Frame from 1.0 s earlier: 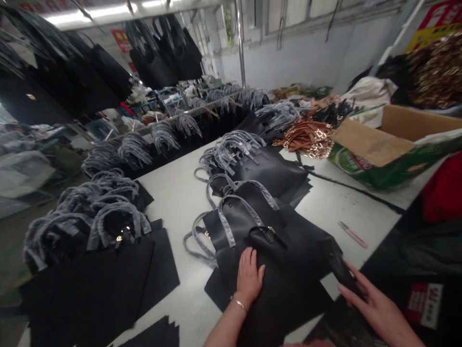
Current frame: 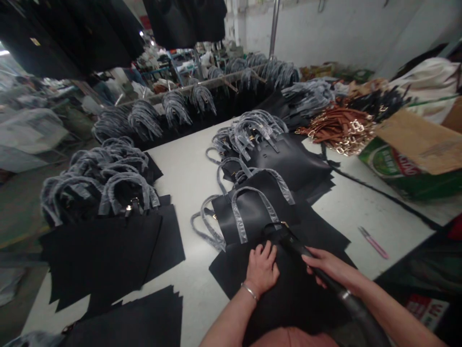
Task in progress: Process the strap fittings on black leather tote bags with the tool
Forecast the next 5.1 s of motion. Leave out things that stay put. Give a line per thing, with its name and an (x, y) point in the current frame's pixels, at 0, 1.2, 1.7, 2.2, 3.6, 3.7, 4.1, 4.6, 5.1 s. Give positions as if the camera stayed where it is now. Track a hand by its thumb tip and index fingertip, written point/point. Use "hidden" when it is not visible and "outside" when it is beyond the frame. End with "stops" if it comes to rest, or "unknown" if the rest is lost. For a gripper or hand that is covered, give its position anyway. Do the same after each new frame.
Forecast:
black handheld tool with hose: (306, 256) (264, 262) (238, 251) (238, 245) (302, 231) (316, 233) (311, 259) (294, 273) (295, 258)
black leather tote bag panel with buckle strap: (282, 287) (280, 285) (275, 281) (275, 280) (277, 284) (282, 283) (278, 290) (274, 295) (275, 290)
left hand: (276, 265)/(277, 247) (274, 280)/(276, 272) (274, 280)/(276, 270) (273, 279)/(275, 270) (275, 229)/(282, 226) (269, 227)/(277, 226) (265, 247)/(269, 256) (272, 260)/(263, 256) (264, 260)/(266, 245)
right hand: (297, 251)/(294, 247) (258, 269)/(259, 255) (233, 257)/(233, 249) (235, 254)/(238, 237) (303, 240)/(305, 223) (310, 237)/(314, 222) (310, 268)/(313, 250) (297, 285)/(293, 265) (297, 266)/(296, 249)

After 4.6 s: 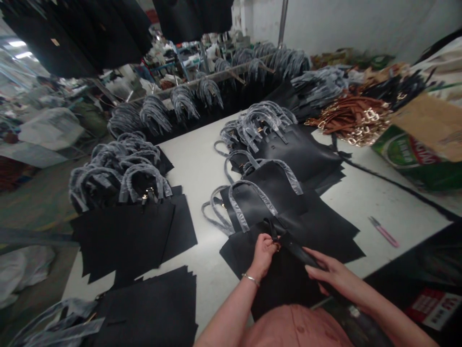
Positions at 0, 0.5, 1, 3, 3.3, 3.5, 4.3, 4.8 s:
black handheld tool with hose: (302, 255) (303, 241) (390, 276) hidden (337, 246) (310, 246) (292, 249) (291, 241)
black leather tote bag panel with buckle strap: (282, 275) (283, 271) (288, 262) (316, 265) (290, 262) (292, 271) (291, 268) (288, 265)
left hand: (280, 244)/(271, 240) (272, 245)/(274, 231) (284, 222)/(278, 212) (254, 226)/(254, 238) (233, 235)/(229, 233) (258, 251)/(259, 244) (278, 263)/(280, 253) (264, 267)/(264, 258)
right hand: (305, 264)/(301, 249) (305, 247)/(304, 235) (385, 279)/(389, 270) unknown

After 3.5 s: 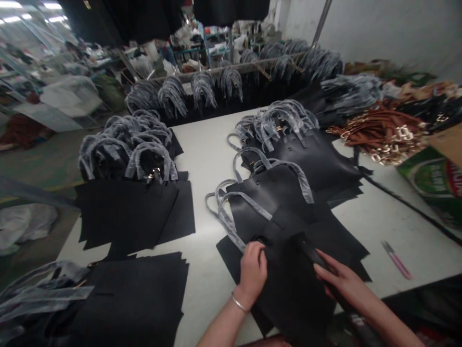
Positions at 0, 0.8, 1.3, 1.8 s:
black handheld tool with hose: (316, 259) (295, 258) (296, 250) (284, 288)
black leather tote bag panel with buckle strap: (292, 281) (290, 278) (288, 274) (295, 271)
left hand: (259, 253)/(261, 246) (276, 270)/(280, 259) (262, 270)/(263, 262) (254, 263)/(253, 264)
right hand: (313, 263)/(315, 250) (299, 264)/(297, 252) (293, 256)/(295, 244) (287, 292)/(281, 277)

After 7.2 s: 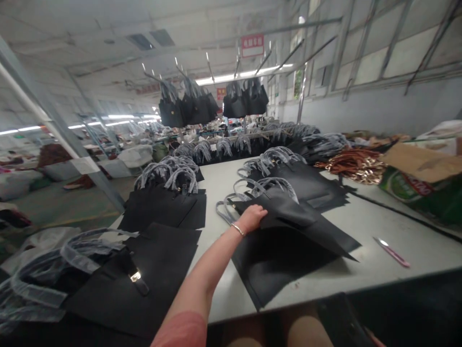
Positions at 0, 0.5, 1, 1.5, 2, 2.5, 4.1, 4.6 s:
black handheld tool with hose: hidden hidden (307, 258) (274, 254) (269, 244) (258, 255) (239, 274) (265, 277)
black leather tote bag panel with buckle strap: (289, 246) (278, 271) (273, 284) (269, 287) (266, 292) (271, 291) hidden (269, 302)
left hand: (260, 218)/(265, 217) (250, 324)/(253, 316) (281, 277)/(270, 249) (292, 308)/(284, 274) (290, 306)/(282, 274) (289, 307)/(282, 280) unknown

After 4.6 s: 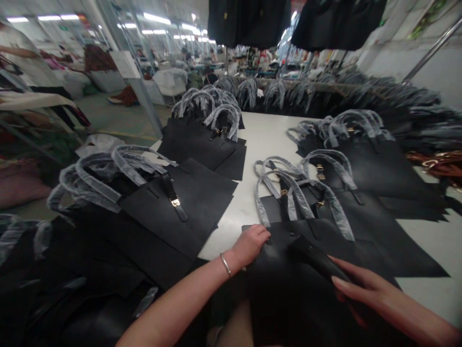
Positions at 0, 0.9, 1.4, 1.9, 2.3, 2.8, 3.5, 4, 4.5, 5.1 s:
black handheld tool with hose: (319, 262) (323, 268) (311, 262) (296, 250) (290, 233) (267, 240) (304, 248) (327, 254) (345, 288) (344, 272)
black leather tote bag panel with buckle strap: (314, 284) (319, 287) (317, 287) (314, 282) (310, 277) (309, 268) (309, 252) (318, 249) (337, 305) (339, 306)
left hand: (267, 239)/(268, 240) (272, 236)/(268, 237) (271, 227)/(273, 228) (259, 258)/(260, 258) (263, 262)/(265, 259) (262, 268)/(262, 270) (286, 204)/(288, 205) (283, 229)/(278, 229) (309, 257)/(310, 250) (311, 269)/(302, 252)
right hand: (329, 275)/(322, 256) (333, 281)/(324, 261) (318, 273)/(311, 254) (296, 251)/(289, 244) (288, 235)/(289, 225) (261, 236)/(261, 242) unknown

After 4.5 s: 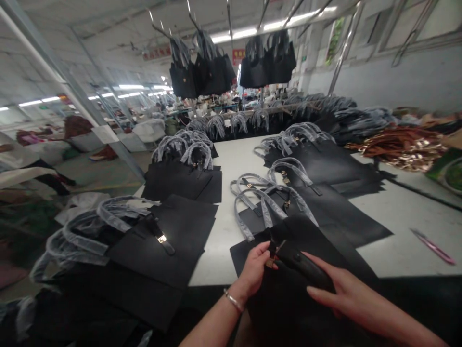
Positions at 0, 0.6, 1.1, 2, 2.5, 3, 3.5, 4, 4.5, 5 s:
black handheld tool with hose: (305, 267) (305, 255) (299, 266) hidden hidden hidden (306, 239) (287, 235) (286, 246) (265, 258)
black leather tote bag panel with buckle strap: (303, 284) (306, 285) (308, 291) (304, 269) (298, 227) (302, 271) (292, 267) (298, 267) (298, 269) (299, 272)
left hand: (275, 250)/(278, 245) (279, 261)/(274, 249) (286, 267)/(286, 255) (289, 223)/(285, 226) (262, 179)/(271, 196) (250, 240)/(243, 223) (291, 273)/(286, 251) (287, 273)/(285, 263) (287, 281)/(284, 277) (289, 296)/(286, 293)
right hand: (306, 285)/(299, 253) (302, 273)/(304, 245) (302, 285)/(297, 253) unknown

